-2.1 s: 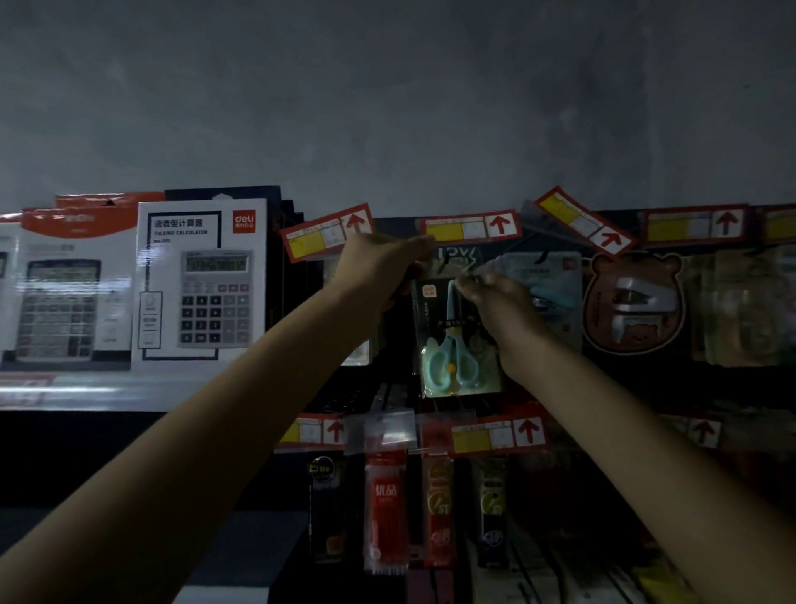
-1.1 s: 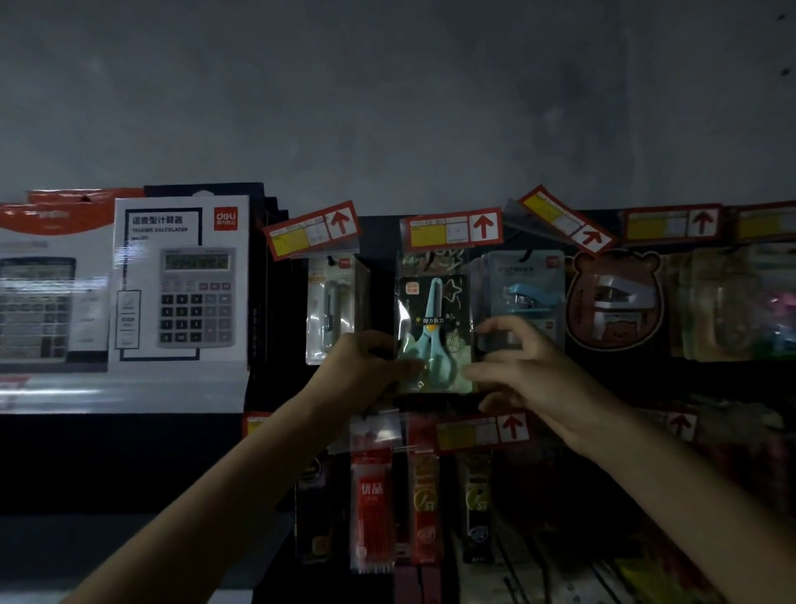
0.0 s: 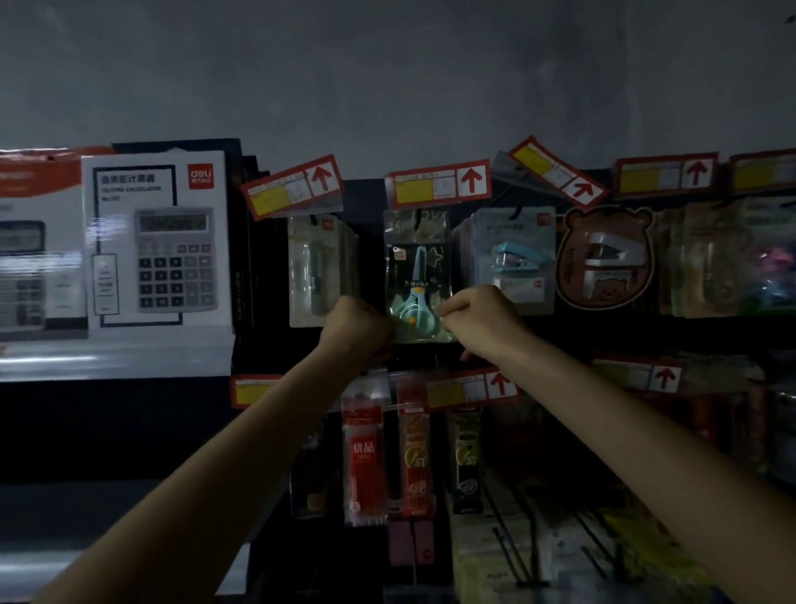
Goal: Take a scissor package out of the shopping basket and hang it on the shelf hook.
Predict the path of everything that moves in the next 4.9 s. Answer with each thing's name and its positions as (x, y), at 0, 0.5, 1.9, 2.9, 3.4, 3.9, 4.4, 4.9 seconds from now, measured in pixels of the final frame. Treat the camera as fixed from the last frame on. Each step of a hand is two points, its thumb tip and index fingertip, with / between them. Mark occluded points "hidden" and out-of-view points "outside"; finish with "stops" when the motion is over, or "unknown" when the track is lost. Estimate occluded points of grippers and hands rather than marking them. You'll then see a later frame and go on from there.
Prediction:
left hand: (399, 320)/(387, 327) (402, 327)/(395, 330) (431, 352)/(427, 316) (440, 398)/(410, 349) unknown
right hand: (451, 317)/(436, 317) (449, 333)/(434, 331) (423, 347)/(420, 303) (414, 340)/(401, 323) unknown

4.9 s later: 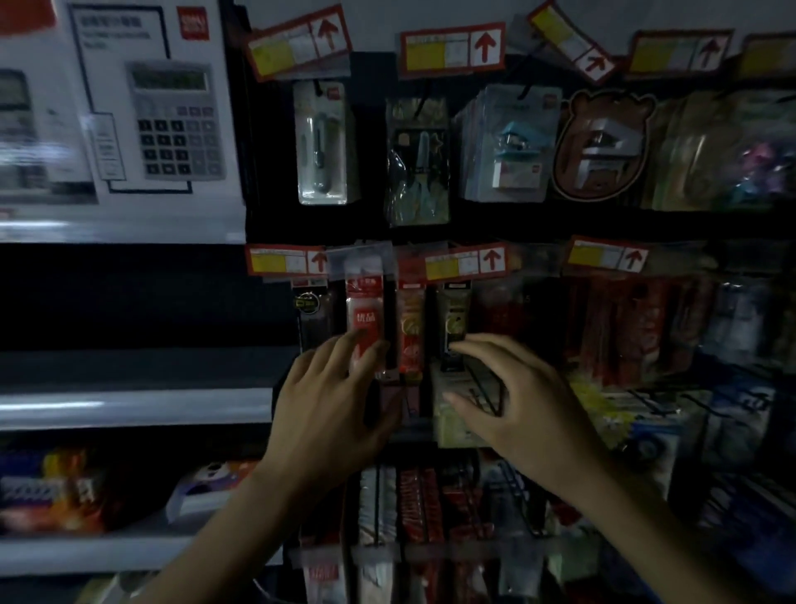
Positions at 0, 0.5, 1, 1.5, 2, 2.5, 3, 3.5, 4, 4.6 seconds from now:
left hand: (404, 395)/(381, 340) outside unknown
right hand: (445, 395)/(450, 339) outside/(299, 601) unknown

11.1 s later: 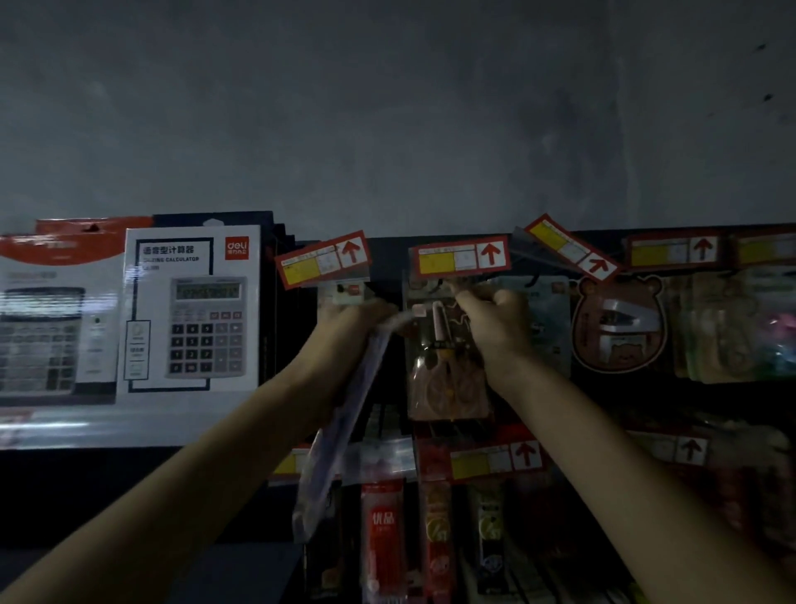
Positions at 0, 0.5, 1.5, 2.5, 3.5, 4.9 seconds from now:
pink scissors package: (445, 349) (444, 347) (440, 342) (438, 338) (427, 342) (433, 351)
purple scissors package: (348, 423) (368, 490) (393, 473) (388, 486) (294, 553) (394, 512)
left hand: (390, 299)/(397, 328) (414, 361)/(417, 374) (421, 378)/(412, 408) (427, 386)/(430, 398) (316, 420)/(339, 425) (368, 376)/(376, 378)
right hand: (449, 281)/(455, 292) (463, 339)/(458, 358) (448, 373)/(454, 366) (451, 381)/(442, 389) (399, 416)/(418, 392) (408, 489)/(402, 465)

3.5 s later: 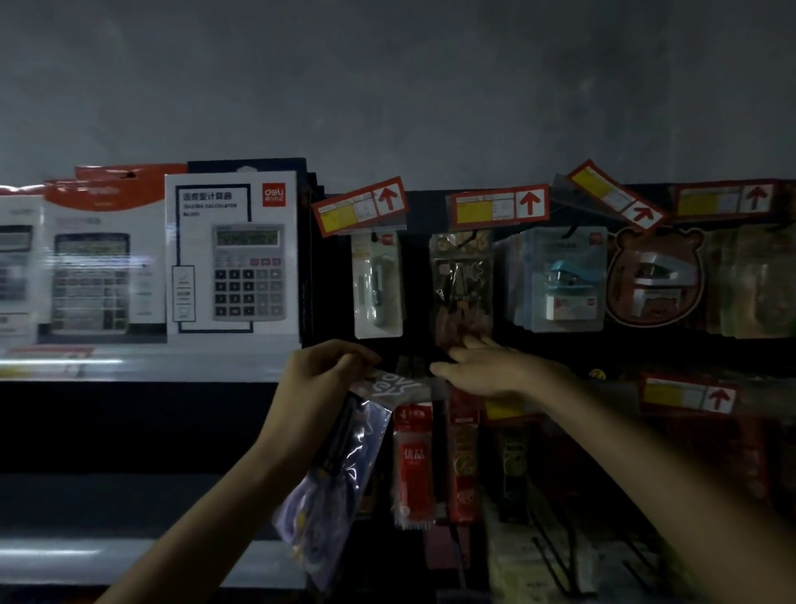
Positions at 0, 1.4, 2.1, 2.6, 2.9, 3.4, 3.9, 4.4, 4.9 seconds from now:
pink scissors package: (461, 291) (489, 285) (489, 285) (489, 285) (489, 285) hidden hidden hidden hidden
purple scissors package: (342, 473) (437, 439) (493, 382) (520, 328) (522, 319) (486, 289) stops
red and yellow price tag: (499, 205) (499, 205) (499, 205) (499, 205) (504, 198) (489, 181) (491, 187) (499, 206) (499, 206)
left hand: (357, 360)/(379, 365) (412, 317)/(418, 320) (475, 361)/(468, 365) (457, 236)/(462, 244) (460, 204)/(468, 218) (453, 173)/(460, 189) (453, 179)/(461, 194) (458, 225)/(462, 250) (481, 328)/(453, 319)
right hand: (430, 362)/(446, 343) (451, 419)/(442, 400) (504, 354)/(496, 344) (528, 303)/(526, 313) (526, 283)/(519, 289) (499, 262)/(495, 268) (492, 263)/(488, 278) (484, 265)/(481, 283) (492, 308)/(492, 309)

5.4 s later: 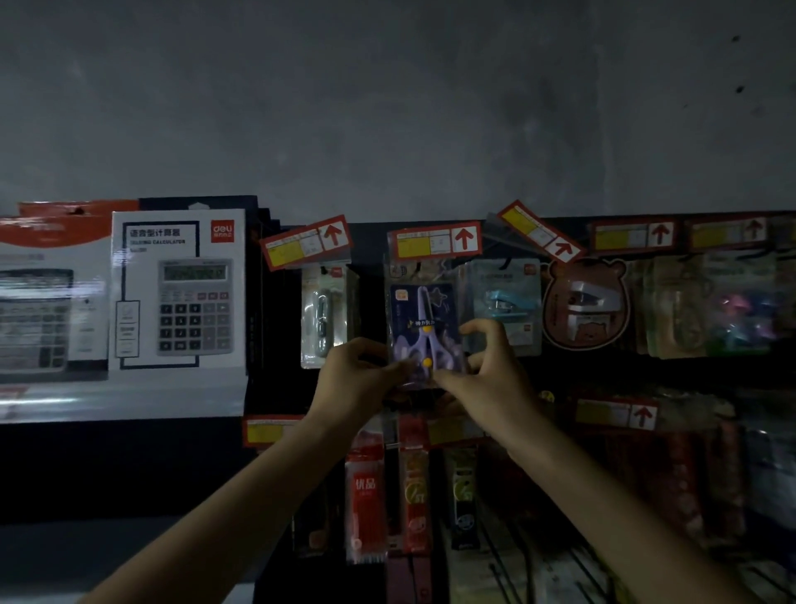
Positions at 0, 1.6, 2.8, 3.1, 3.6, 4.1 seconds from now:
purple scissors package: (425, 324) (416, 318) (417, 314) (416, 313) (427, 315) (443, 349)
left hand: (416, 361)/(400, 361) (420, 370)/(404, 359) (416, 380)/(424, 326) (421, 383)/(429, 328) (420, 378)/(416, 331) (346, 585)/(334, 502)
right hand: (427, 364)/(456, 332) (421, 396)/(428, 332) (422, 373)/(424, 348) (424, 377)/(420, 352) (427, 381)/(425, 349) (392, 550)/(392, 482)

